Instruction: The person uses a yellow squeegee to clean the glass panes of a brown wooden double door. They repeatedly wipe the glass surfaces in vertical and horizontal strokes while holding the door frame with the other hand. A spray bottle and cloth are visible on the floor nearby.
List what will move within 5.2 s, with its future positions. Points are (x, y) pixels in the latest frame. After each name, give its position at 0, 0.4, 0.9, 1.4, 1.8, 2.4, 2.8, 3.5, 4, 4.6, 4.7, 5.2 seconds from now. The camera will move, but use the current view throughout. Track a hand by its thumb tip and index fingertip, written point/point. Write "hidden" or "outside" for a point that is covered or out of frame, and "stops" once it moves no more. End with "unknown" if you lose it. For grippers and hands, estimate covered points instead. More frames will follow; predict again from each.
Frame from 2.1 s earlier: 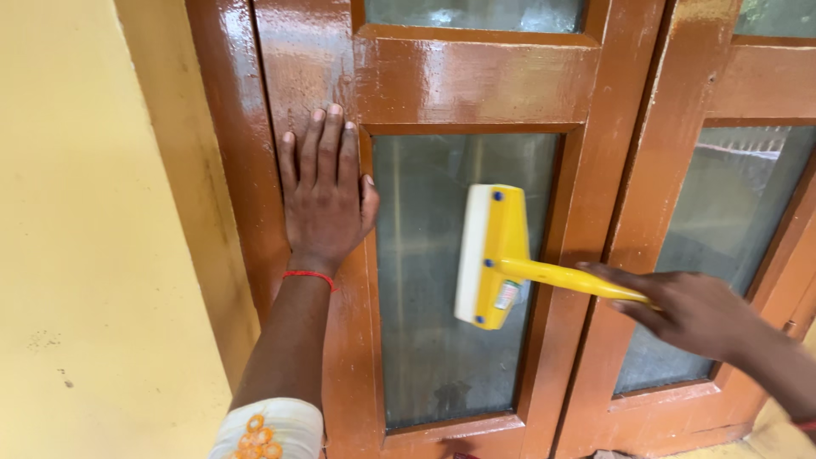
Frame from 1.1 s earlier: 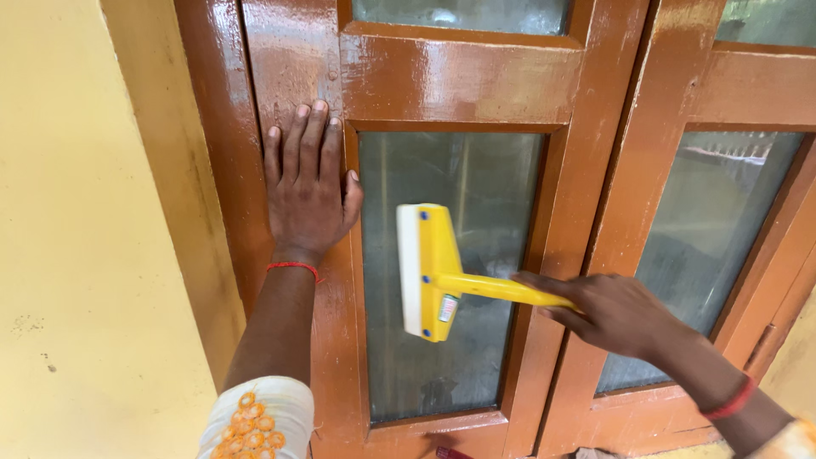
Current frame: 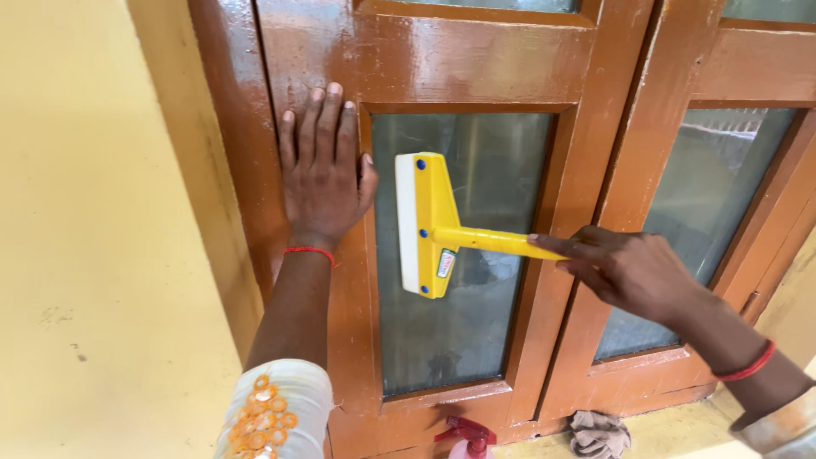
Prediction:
yellow squeegee: (449, 236) (523, 217) (496, 229) (436, 242) (546, 249) (536, 259) (440, 265) (450, 260) (494, 246) (481, 389) (477, 392) (481, 280)
left hand: (363, 159)/(347, 105) (367, 157)/(353, 104) (367, 160)/(353, 107) (367, 160)/(355, 108) (369, 160)/(357, 110) (370, 163)/(356, 113) (369, 162)/(358, 111) (374, 163)/(360, 113) (380, 229)/(365, 184) (382, 253)/(367, 212) stops
right hand: (566, 270)/(533, 232) (633, 270)/(612, 228) (600, 277)/(584, 236) (542, 283)/(519, 244) (641, 314)/(634, 272) (626, 312)/(612, 276) (541, 303)/(521, 270) (541, 315)/(532, 279) (504, 348)/(524, 309) outside/(510, 457) outside (489, 378)/(507, 347)

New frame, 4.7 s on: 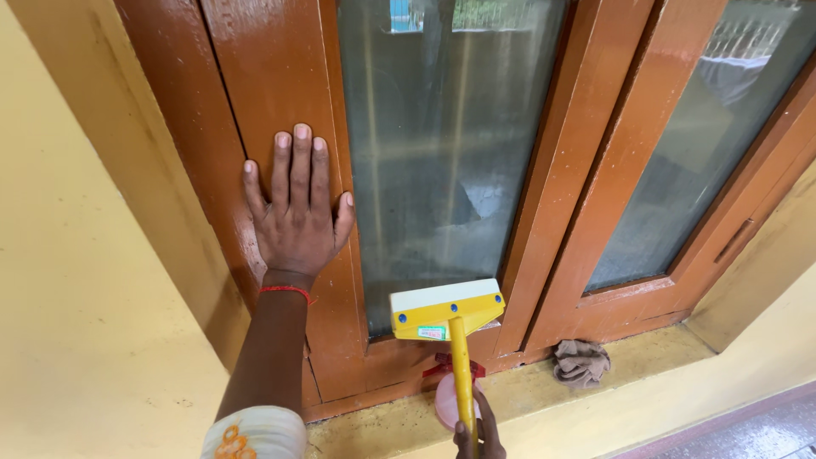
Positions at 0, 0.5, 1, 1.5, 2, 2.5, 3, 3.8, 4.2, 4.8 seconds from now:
yellow squeegee: (458, 329) (461, 218) (472, 214) (458, 175) (485, 150) (452, 159) (451, 174) (459, 140) (474, 163) (466, 233)
left hand: (343, 192)/(317, 142) (343, 194)/(319, 143) (339, 194)/(315, 144) (338, 199)/(313, 150) (336, 199)/(312, 148) (334, 198)/(308, 149) (332, 197)/(307, 146) (330, 197)/(304, 144) stops
right hand: (459, 417)/(482, 391) (468, 323)/(488, 290) (481, 326)/(501, 294) (479, 291)/(497, 253) (502, 273)/(522, 235) (477, 274)/(498, 231) (463, 279)/(491, 233) (474, 264)/(504, 215) (494, 284)/(520, 230) (489, 341)/(512, 293)

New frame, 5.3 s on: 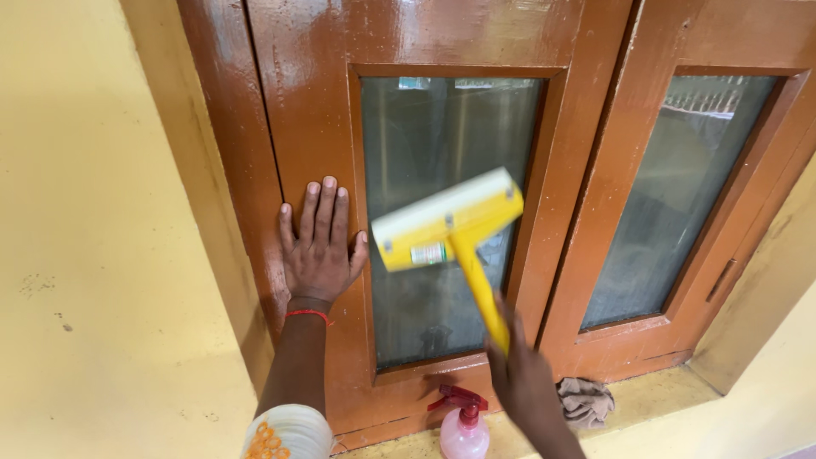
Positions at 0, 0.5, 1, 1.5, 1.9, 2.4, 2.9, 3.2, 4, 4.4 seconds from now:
yellow squeegee: (460, 244) (460, 213) (488, 195) outside outside outside outside outside outside outside
left hand: (359, 233)/(341, 190) (359, 234)/(342, 190) (357, 230)/(339, 187) (347, 145)/(333, 120) outside outside outside outside outside outside
right hand: (487, 342)/(503, 297) (489, 313)/(506, 266) (512, 322)/(530, 268) (643, 149)/(658, 90) outside outside outside outside outside outside

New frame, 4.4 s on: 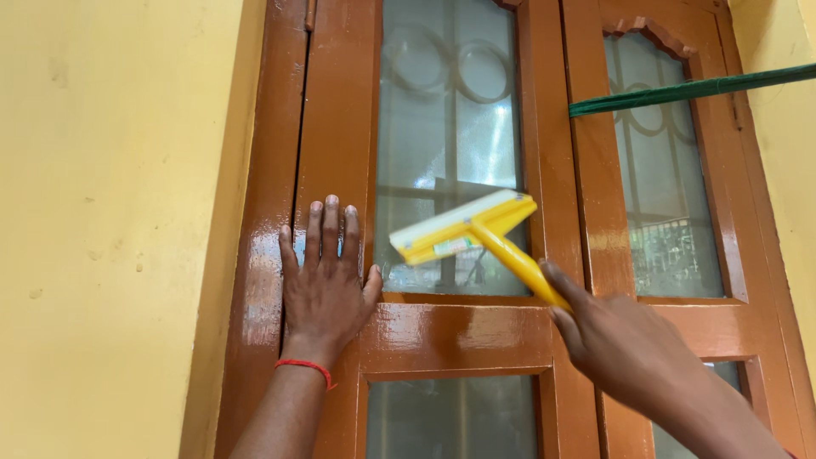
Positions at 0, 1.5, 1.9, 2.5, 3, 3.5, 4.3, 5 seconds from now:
yellow squeegee: (483, 233) (461, 139) (448, 60) (457, 24) (486, 55) (507, 79) (503, 240) (607, 278)
left hand: (374, 270)/(349, 212) (362, 232)/(347, 208) (360, 212)/(339, 169) (365, 209)/(342, 159) (383, 219)/(342, 151) (400, 310)/(344, 196) (394, 344)/(330, 247) (388, 348)/(319, 253)
right hand: (561, 316)/(558, 260) (506, 205)/(513, 165) (474, 113)/(484, 84) (477, 78)/(490, 46) (511, 115)/(520, 80) (540, 146)/(547, 108) (582, 323)/(573, 260) (696, 395)/(688, 323)

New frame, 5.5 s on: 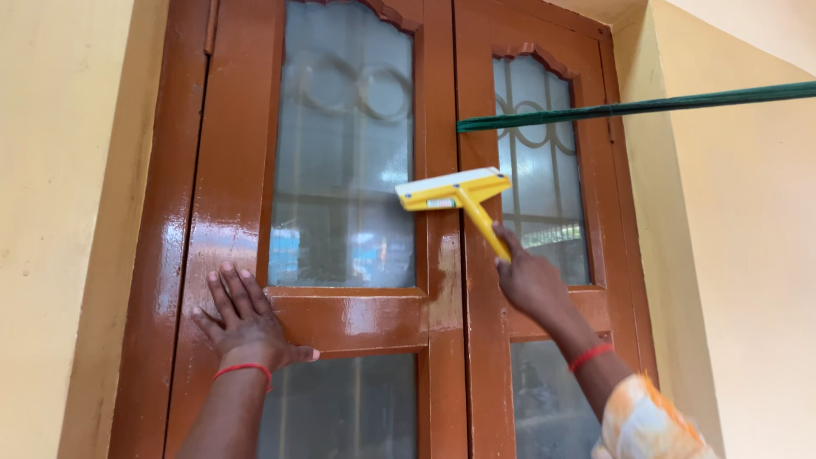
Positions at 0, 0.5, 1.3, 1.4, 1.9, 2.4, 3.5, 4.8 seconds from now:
yellow squeegee: (465, 199) (445, 238) (432, 177) (433, 168) (432, 228) (434, 143) (435, 227) (437, 192)
left hand: (317, 357)/(241, 273) (317, 339)/(239, 263) (333, 341)/(251, 264) (332, 340)/(252, 262) (331, 340)/(247, 262) (334, 331)/(249, 254) (293, 335)/(260, 247) (302, 347)/(254, 229)
right hand: (498, 260)/(500, 221) (483, 322)/(487, 275) (454, 241)/(464, 202) (454, 230)/(463, 193) (466, 301)/(474, 258) (459, 200)/(465, 163) (467, 297)/(474, 257) (466, 257)/(474, 220)

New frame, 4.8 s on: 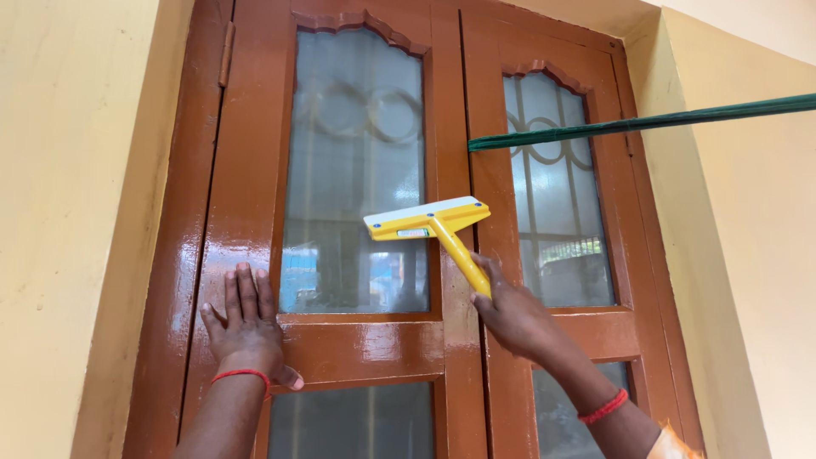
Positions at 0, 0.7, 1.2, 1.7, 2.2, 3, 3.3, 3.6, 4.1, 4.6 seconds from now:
yellow squeegee: (440, 227) (438, 181) (431, 124) (432, 161) (457, 246) (431, 243) (395, 249) (339, 247) (427, 252) (456, 297)
left hand: (302, 392)/(257, 268) (302, 386)/(258, 265) (292, 341)/(272, 235) (274, 348)/(264, 225) (287, 370)/(266, 242) (286, 378)/(266, 249) (285, 381)/(265, 250) (282, 383)/(264, 253) (286, 382)/(268, 253) (284, 386)/(270, 256)
right hand: (472, 294)/(480, 255) (471, 246)/(474, 202) (456, 179)/(460, 140) (466, 224)/(470, 179) (533, 285)/(522, 247) (510, 277)/(495, 242) (484, 271)/(465, 238) (428, 269)/(404, 240) (521, 269)/(492, 237) (542, 307)/(556, 301)

